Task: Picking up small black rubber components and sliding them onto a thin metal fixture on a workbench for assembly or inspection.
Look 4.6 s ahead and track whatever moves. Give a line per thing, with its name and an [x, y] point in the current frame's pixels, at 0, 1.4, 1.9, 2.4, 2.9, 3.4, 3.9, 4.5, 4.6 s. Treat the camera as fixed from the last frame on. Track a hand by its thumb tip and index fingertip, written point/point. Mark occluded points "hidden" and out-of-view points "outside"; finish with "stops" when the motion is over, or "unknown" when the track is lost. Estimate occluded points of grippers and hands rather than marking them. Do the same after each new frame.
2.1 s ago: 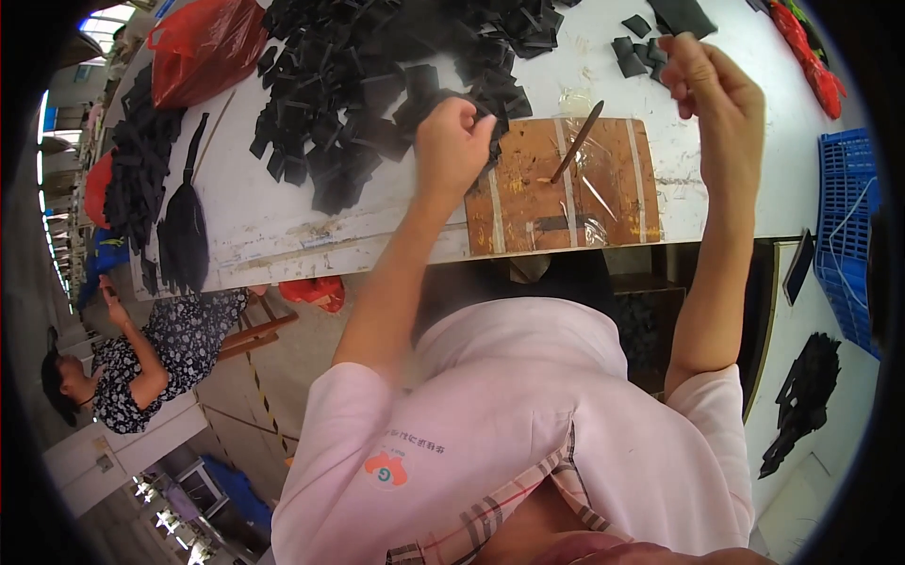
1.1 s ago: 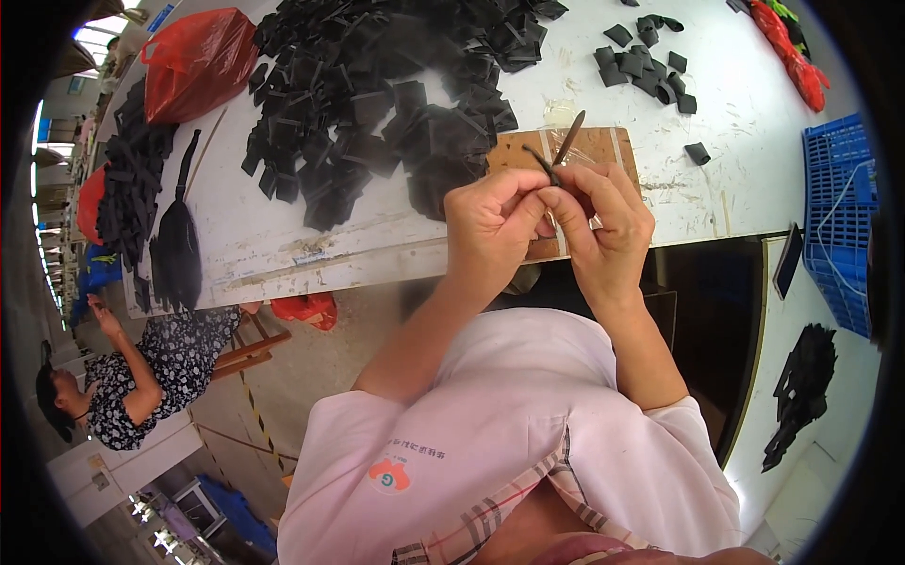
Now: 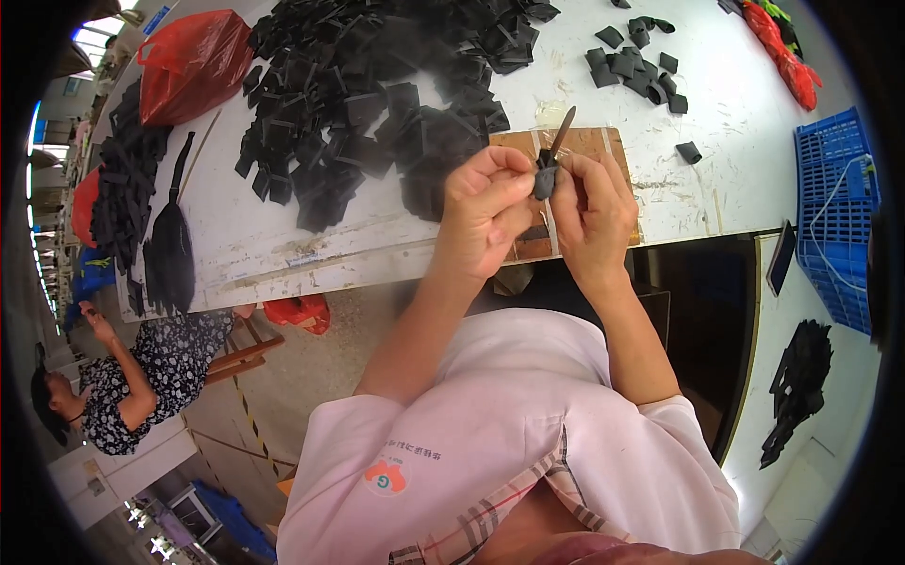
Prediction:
small black rubber sleeve: [544, 175] [553, 141] [538, 121] [545, 127] [547, 127] [549, 126] [544, 128] [526, 103] [523, 108]
left hand: [522, 177]/[517, 155] [530, 131]/[533, 115] [513, 116]/[520, 93] [552, 137]/[560, 118] [553, 128]/[560, 119] [551, 130]/[556, 115] [538, 140]/[547, 128] [477, 81]/[496, 62] [472, 87]/[492, 69]
right hand: [557, 176]/[562, 168] [567, 108]/[556, 138] [546, 154]/[562, 129] [566, 145]/[571, 131] [557, 139]/[567, 134] [569, 145]/[574, 135] [572, 148]/[570, 147] [561, 155]/[565, 130] [557, 154]/[566, 126]

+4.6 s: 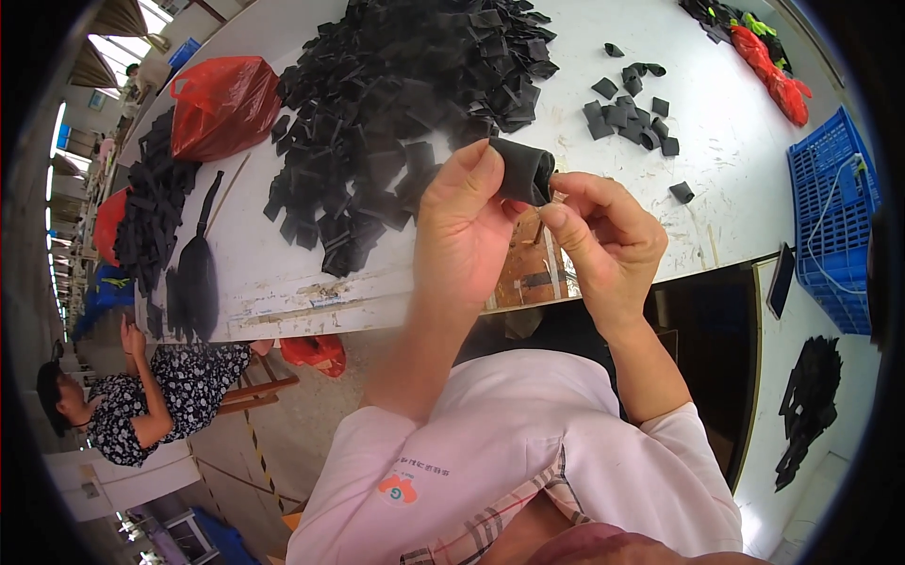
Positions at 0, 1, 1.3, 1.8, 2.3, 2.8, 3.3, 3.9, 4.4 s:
small black rubber sleeve: [522, 171] [526, 213] [673, 107] [614, 143] stops
small black rubber sleeve: hidden hidden hidden hidden [500, 241] [510, 247] [511, 240] [533, 247] [549, 195]
left hand: [479, 157]/[495, 141] [493, 206]/[494, 193] [461, 210]/[454, 199] [482, 239]/[468, 234] [508, 272]/[506, 264] [497, 249]/[500, 244] [509, 258]/[507, 259] [527, 253]/[525, 235] [522, 188]/[536, 180]
right hand: [548, 210]/[556, 186] [537, 235]/[545, 225] [678, 115]/[675, 106] [534, 257]/[533, 267] [513, 232]/[505, 249] [523, 234]/[515, 238] [522, 259]/[529, 249] [547, 243]/[545, 247] [556, 163]/[556, 190]

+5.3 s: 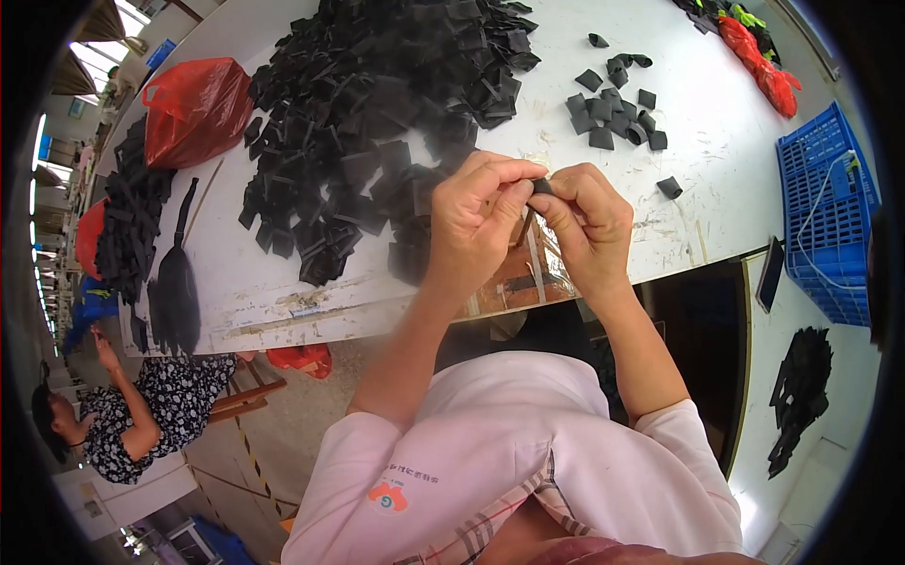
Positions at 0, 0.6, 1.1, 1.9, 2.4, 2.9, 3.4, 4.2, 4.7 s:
small black rubber sleeve: [540, 186] [521, 179] [538, 190] [528, 196] [651, 68] [661, 95] stops
small black rubber sleeve: hidden hidden hidden hidden hidden hidden [534, 224] [537, 223] [537, 197]
left hand: [529, 186]/[541, 175] [473, 177]/[489, 159] [524, 191]/[528, 172] [529, 196]/[535, 184] [498, 155]/[485, 146] [489, 137]/[479, 141] [527, 231]/[523, 229] [514, 212]/[509, 192] [525, 184]/[501, 137]
right hand: [535, 200]/[548, 195] [540, 192]/[548, 185] [537, 200]/[540, 189] [538, 201]/[545, 190] [634, 156]/[603, 169] [568, 232]/[559, 244] [530, 239]/[534, 227] [550, 197]/[543, 224] [573, 164]/[555, 165]

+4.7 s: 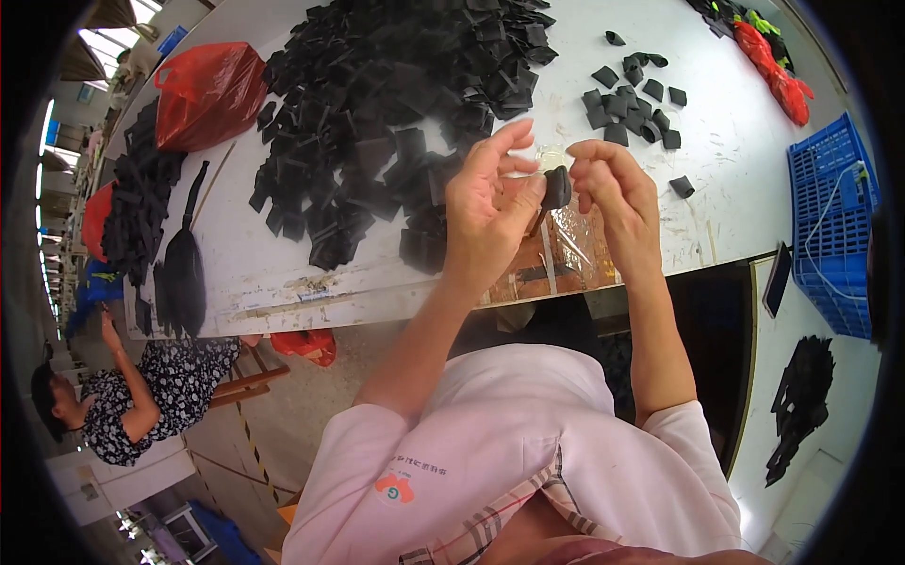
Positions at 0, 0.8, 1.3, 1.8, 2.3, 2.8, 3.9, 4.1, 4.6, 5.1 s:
small black rubber sleeve: [556, 188] [545, 175] [543, 180] [539, 183] [554, 171] [660, 79] hidden hidden hidden hidden
small black rubber sleeve: hidden hidden hidden hidden hidden hidden [540, 235] [539, 231] [545, 209] [552, 234]
left hand: [544, 174]/[523, 126] [537, 169]/[544, 156] [517, 170]/[527, 160] [507, 174]/[517, 165] [552, 178]/[551, 162] [516, 161]/[504, 153] [523, 225]/[525, 226] [530, 231]/[529, 232] [541, 222]/[537, 217] [539, 235]/[540, 213]
right hand: [593, 157]/[574, 158] [551, 193]/[567, 176] [555, 203]/[570, 202] [550, 187]/[555, 182] [561, 182]/[565, 177] [658, 142]/[633, 142] [537, 249]/[549, 245] [534, 256]/[544, 239] [556, 230]/[556, 219] [567, 226]/[565, 227]

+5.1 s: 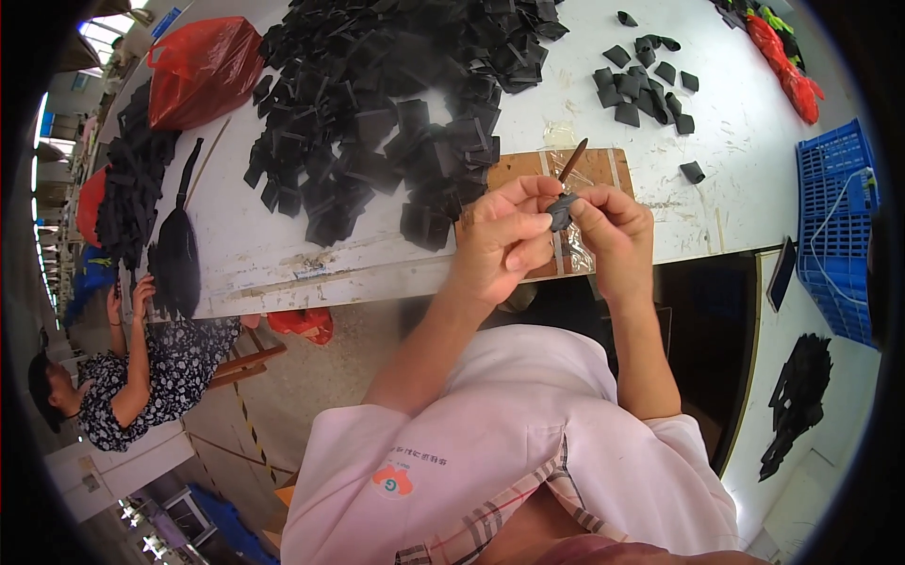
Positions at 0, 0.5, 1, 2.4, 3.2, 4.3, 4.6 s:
small black rubber sleeve: [560, 212] [561, 163] [556, 168] [559, 160] [707, 106] stops
left hand: [547, 212]/[549, 189] [538, 146]/[546, 139] [545, 159]/[538, 130] [549, 167]/[551, 150] [481, 104]/[479, 105] [481, 199]/[476, 184] [471, 207]/[485, 194]
right hand: [575, 204]/[573, 206] [577, 125]/[575, 156] [573, 144]/[565, 174] [568, 172]/[578, 164] [603, 226]/[583, 243] [506, 217]/[518, 196] [506, 229]/[510, 219]

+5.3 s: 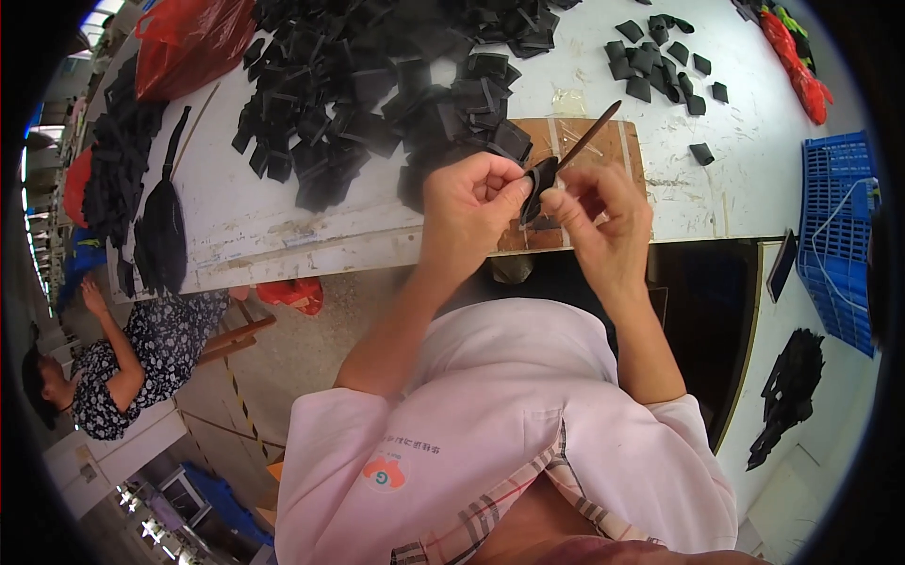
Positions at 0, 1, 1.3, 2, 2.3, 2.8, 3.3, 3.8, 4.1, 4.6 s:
small black rubber sleeve: [537, 189] [586, 121] [585, 129] [575, 119] [576, 121] hidden hidden hidden hidden hidden
small black rubber sleeve: hidden hidden hidden hidden hidden hidden [500, 111] [542, 176] [540, 178] [550, 168]
left hand: [530, 188]/[529, 185] [550, 103]/[583, 97] [569, 115]/[564, 79] [529, 98]/[534, 89] [567, 119]/[569, 98] [504, 67]/[487, 58] [494, 100]/[499, 98] [518, 156]/[519, 161] [532, 174]/[529, 178] [533, 173]/[529, 152]
right hand: [556, 185]/[565, 175] [612, 92]/[609, 123] [609, 106]/[592, 120] [592, 136]/[600, 129] [589, 139]/[597, 133] [669, 131]/[635, 139] [551, 197]/[555, 193] [551, 201]/[559, 194] [550, 213]/[558, 198] [563, 186]/[567, 175]

